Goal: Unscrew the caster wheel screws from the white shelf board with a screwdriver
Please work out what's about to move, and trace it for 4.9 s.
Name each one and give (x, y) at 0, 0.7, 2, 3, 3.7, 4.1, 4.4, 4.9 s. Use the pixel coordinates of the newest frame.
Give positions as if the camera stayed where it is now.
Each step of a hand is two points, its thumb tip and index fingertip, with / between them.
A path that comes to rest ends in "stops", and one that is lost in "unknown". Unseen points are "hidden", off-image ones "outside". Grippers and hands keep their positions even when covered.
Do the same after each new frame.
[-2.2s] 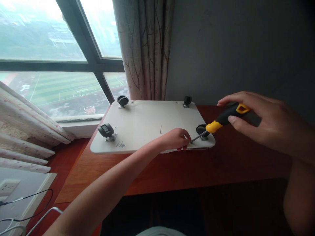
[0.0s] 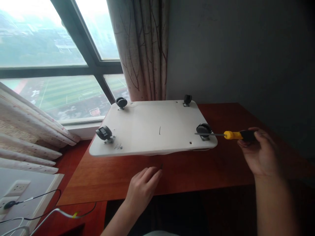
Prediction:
yellow and black screwdriver: (231, 136) (229, 122) (192, 87) (185, 82) stops
left hand: (155, 176)/(162, 173) (151, 167)/(154, 162) (148, 166)/(153, 157) stops
right hand: (251, 133)/(251, 132) (249, 119)/(252, 117) (197, 77)/(198, 75) (181, 68)/(190, 71) (182, 73)/(178, 66) (183, 74)/(179, 67) (182, 70)/(187, 70) (182, 73)/(183, 71)

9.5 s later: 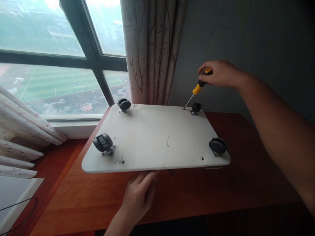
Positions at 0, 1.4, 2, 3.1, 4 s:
yellow and black screwdriver: (198, 88) (211, 129) (211, 128) (213, 130) (225, 133)
small metal screw: (184, 108) hidden (200, 109) hidden hidden
left hand: (150, 181)/(160, 173) (186, 109)/(184, 105) (198, 110)/(199, 110) (168, 185)/(173, 181) (167, 190)/(173, 186)
right hand: (198, 79)/(199, 75) (225, 128)/(219, 130) (226, 128)/(220, 131) (228, 129)/(223, 131) (246, 131)/(239, 130)

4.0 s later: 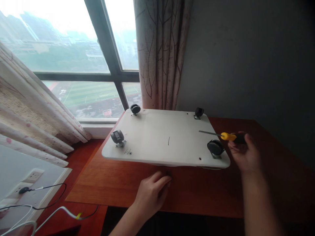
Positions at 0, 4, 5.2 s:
yellow and black screwdriver: (226, 136) (119, 127) (117, 129)
left hand: (166, 182)/(171, 180) (112, 104)/(122, 105) (103, 105)/(116, 104)
right hand: (246, 134)/(241, 134) (228, 162)/(227, 150) (228, 162)/(227, 150)

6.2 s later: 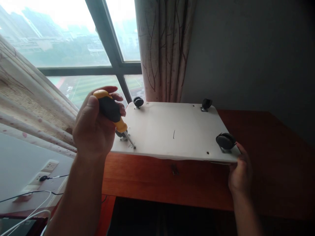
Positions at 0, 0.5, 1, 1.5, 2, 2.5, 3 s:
left hand: (92, 92)/(116, 92) (94, 98)/(114, 95) (107, 106)/(111, 101) (113, 108)/(112, 100) (117, 107)/(114, 97) (111, 107)/(109, 99) (109, 112)/(104, 104)

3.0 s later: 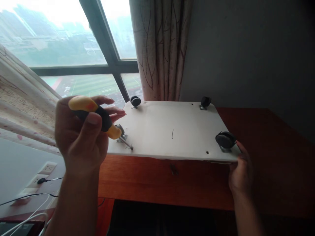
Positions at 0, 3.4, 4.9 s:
small metal screw: (132, 148) (132, 148) (180, 170)
right hand: (238, 154)/(236, 142) (166, 153)/(162, 149) (185, 174)/(180, 169)

